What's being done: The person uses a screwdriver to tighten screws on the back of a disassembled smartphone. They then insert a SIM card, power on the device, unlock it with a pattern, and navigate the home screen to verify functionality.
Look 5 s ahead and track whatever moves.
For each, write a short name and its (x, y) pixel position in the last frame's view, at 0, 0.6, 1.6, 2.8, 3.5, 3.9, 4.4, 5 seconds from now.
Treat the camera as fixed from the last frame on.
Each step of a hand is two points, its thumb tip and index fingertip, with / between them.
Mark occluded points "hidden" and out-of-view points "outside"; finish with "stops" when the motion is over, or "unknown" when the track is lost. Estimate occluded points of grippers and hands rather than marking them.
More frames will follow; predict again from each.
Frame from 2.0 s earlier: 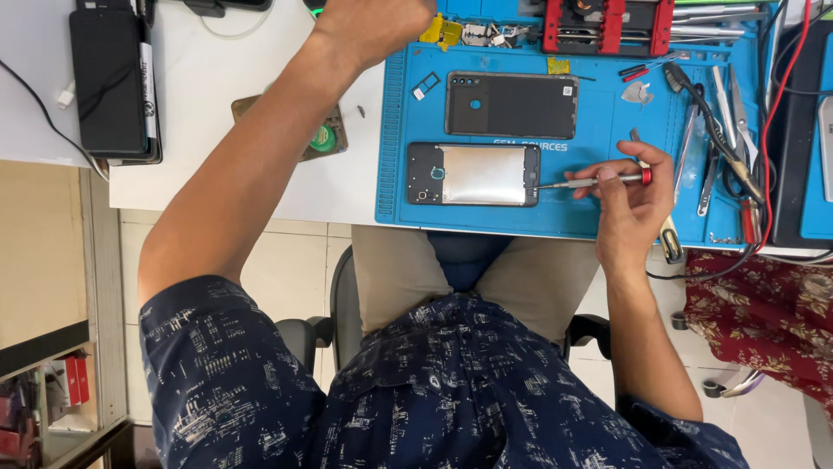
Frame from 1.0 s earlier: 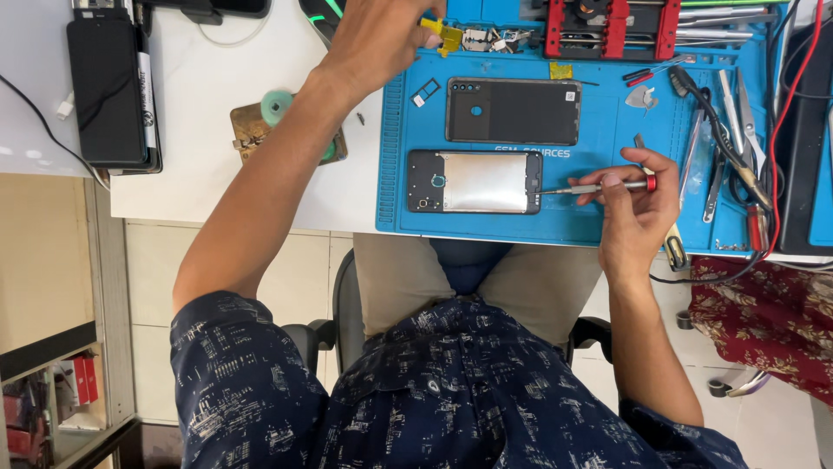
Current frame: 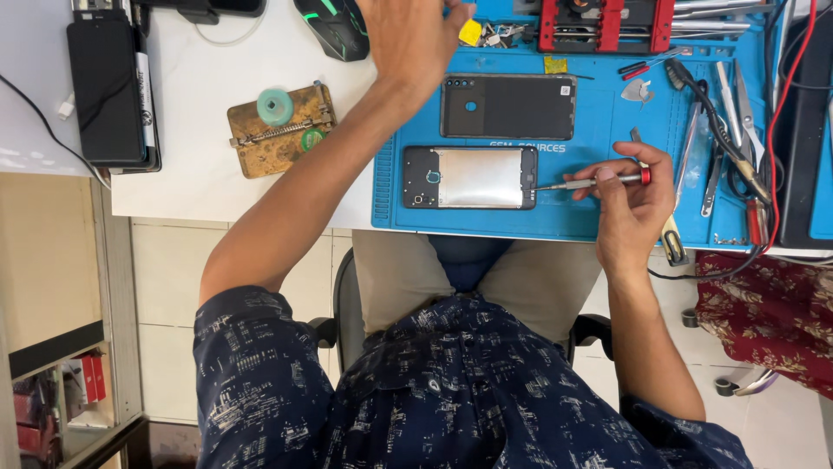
silver screwdriver with red cap: (594, 182) (592, 182) (590, 182) (544, 55) (468, 8) (476, 5) (477, 12) (473, 10)
left hand: (463, 3)/(454, 9) (434, 40)/(436, 40) (431, 33)/(418, 31) (415, 39)/(423, 39) (409, 31)/(416, 41) (437, 38)/(433, 32) (425, 42)/(420, 43) (415, 35)/(416, 38)
right hand: (605, 173)/(619, 157) (604, 173)/(617, 157) (603, 174)/(615, 158) (556, 40)/(568, 22) outside outside outside/(495, 6) outside/(487, 5)

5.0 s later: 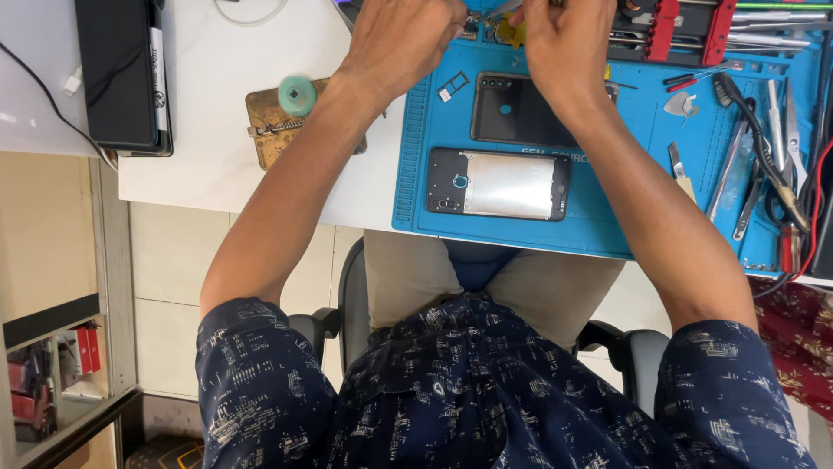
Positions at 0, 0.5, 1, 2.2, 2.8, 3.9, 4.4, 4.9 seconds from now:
silver screwdriver with red cap: (519, 5) (518, 5) (520, 6) (636, 30) (631, 163) (632, 183) stops
brass board holder with green spool and cap: (289, 124) (289, 124) (289, 124) (289, 124) (289, 124) (289, 124) (305, 121) (320, 98)
right hand: outside/(535, 0) outside outside (656, 9)/outside (656, 144)/(670, 136) (665, 172)/(677, 167) stops

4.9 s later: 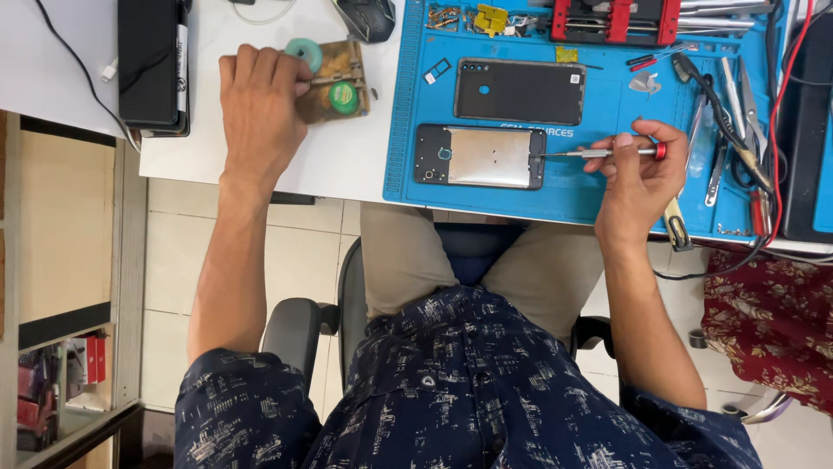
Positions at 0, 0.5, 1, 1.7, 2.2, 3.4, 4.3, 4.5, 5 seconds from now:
silver screwdriver with red cap: (604, 152) (605, 155) (604, 156) (552, 139) (551, 141) (589, 130) (576, 127) (566, 121) (561, 103)
brass board holder with green spool and cap: (319, 82) (469, 12) (476, 15) (464, 28) (464, 28) hidden hidden hidden hidden
left hand: (294, 86)/(305, 85) (429, 4)/outside (422, 5)/(457, 10) (512, 273)/(518, 207) (515, 270)/(519, 209) (522, 276)/(521, 209) stops
right hand: (625, 143)/(639, 137) (625, 144)/(639, 137) (638, 144)/(650, 138) (580, 131)/(595, 106) (578, 134)/(592, 108) (614, 123)/(629, 102) (594, 121)/(610, 97) (572, 121)/(586, 87) (556, 118)/(547, 76)

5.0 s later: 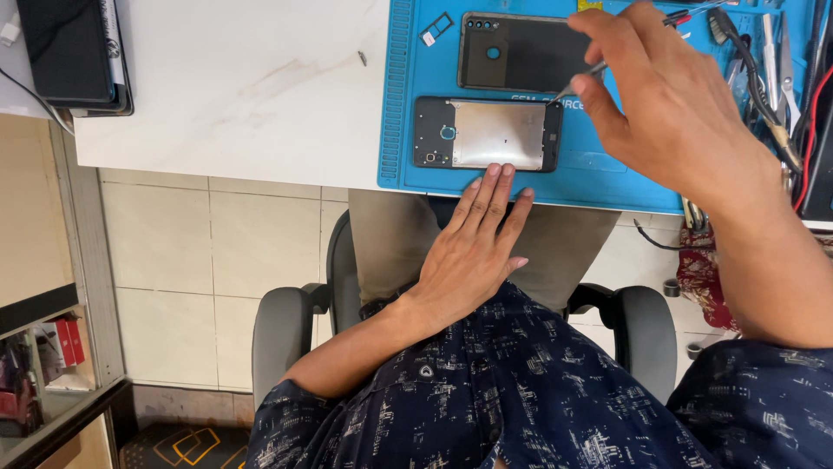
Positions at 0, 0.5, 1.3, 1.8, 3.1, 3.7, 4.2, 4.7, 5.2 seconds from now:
silver screwdriver with red cap: (588, 74) (571, 88) (566, 91) (589, 84) (614, 148) (614, 155) (615, 160) (608, 169) (581, 175)
right hand: (580, 93)/(575, 41) (569, 76)/(568, 43) (565, 80)/(564, 43) (570, 109)/(550, 29) (625, 144)/(658, 106) (624, 149)/(657, 115) (626, 156)/(661, 122) (616, 170)/(650, 133) (573, 187)/(582, 146)

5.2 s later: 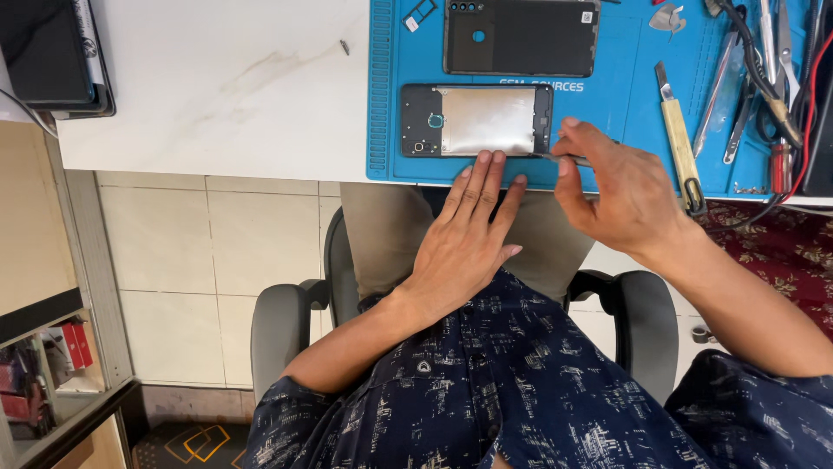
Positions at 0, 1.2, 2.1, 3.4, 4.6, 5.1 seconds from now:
silver screwdriver with red cap: (573, 159) (605, 130) (595, 145) (578, 140) (556, 155) (584, 150)
left hand: (522, 254)/(524, 184) (522, 252)/(526, 184) (522, 253)/(525, 184) (524, 245)/(527, 183) (524, 246)/(529, 184) (532, 269)/(540, 203)
right hand: (566, 172)/(573, 129) (608, 117)/(642, 84) (594, 139)/(633, 102) (576, 165)/(553, 95) (569, 157)/(540, 112) (579, 165)/(561, 115)

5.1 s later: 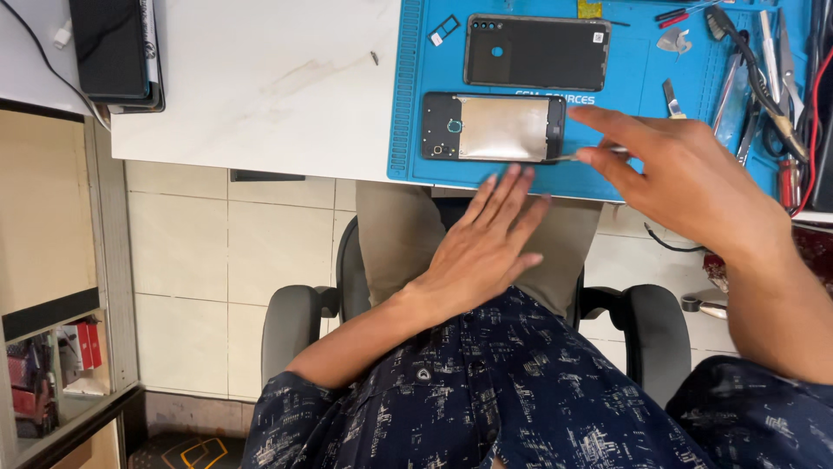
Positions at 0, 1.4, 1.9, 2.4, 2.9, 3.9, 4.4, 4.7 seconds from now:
silver screwdriver with red cap: (594, 154) (671, 139) stops
thin black strip: hidden hidden hidden hidden hidden (535, 99) (548, 135) (553, 136)
left hand: (543, 272)/(552, 206) (439, 143)/(424, 147) (436, 138)/(424, 149) (429, 120)/(415, 113) (416, 75)/(405, 92) (508, 110)/(509, 107) (542, 162)/(538, 166) (542, 159)/(540, 162)
right hand: (589, 169)/(572, 122) (513, 161)/(499, 150) (513, 159)/(497, 150) (513, 159)/(498, 150) (514, 162)/(499, 153) (565, 146)/(581, 104) (563, 132)/(569, 119) (571, 129)/(573, 120)

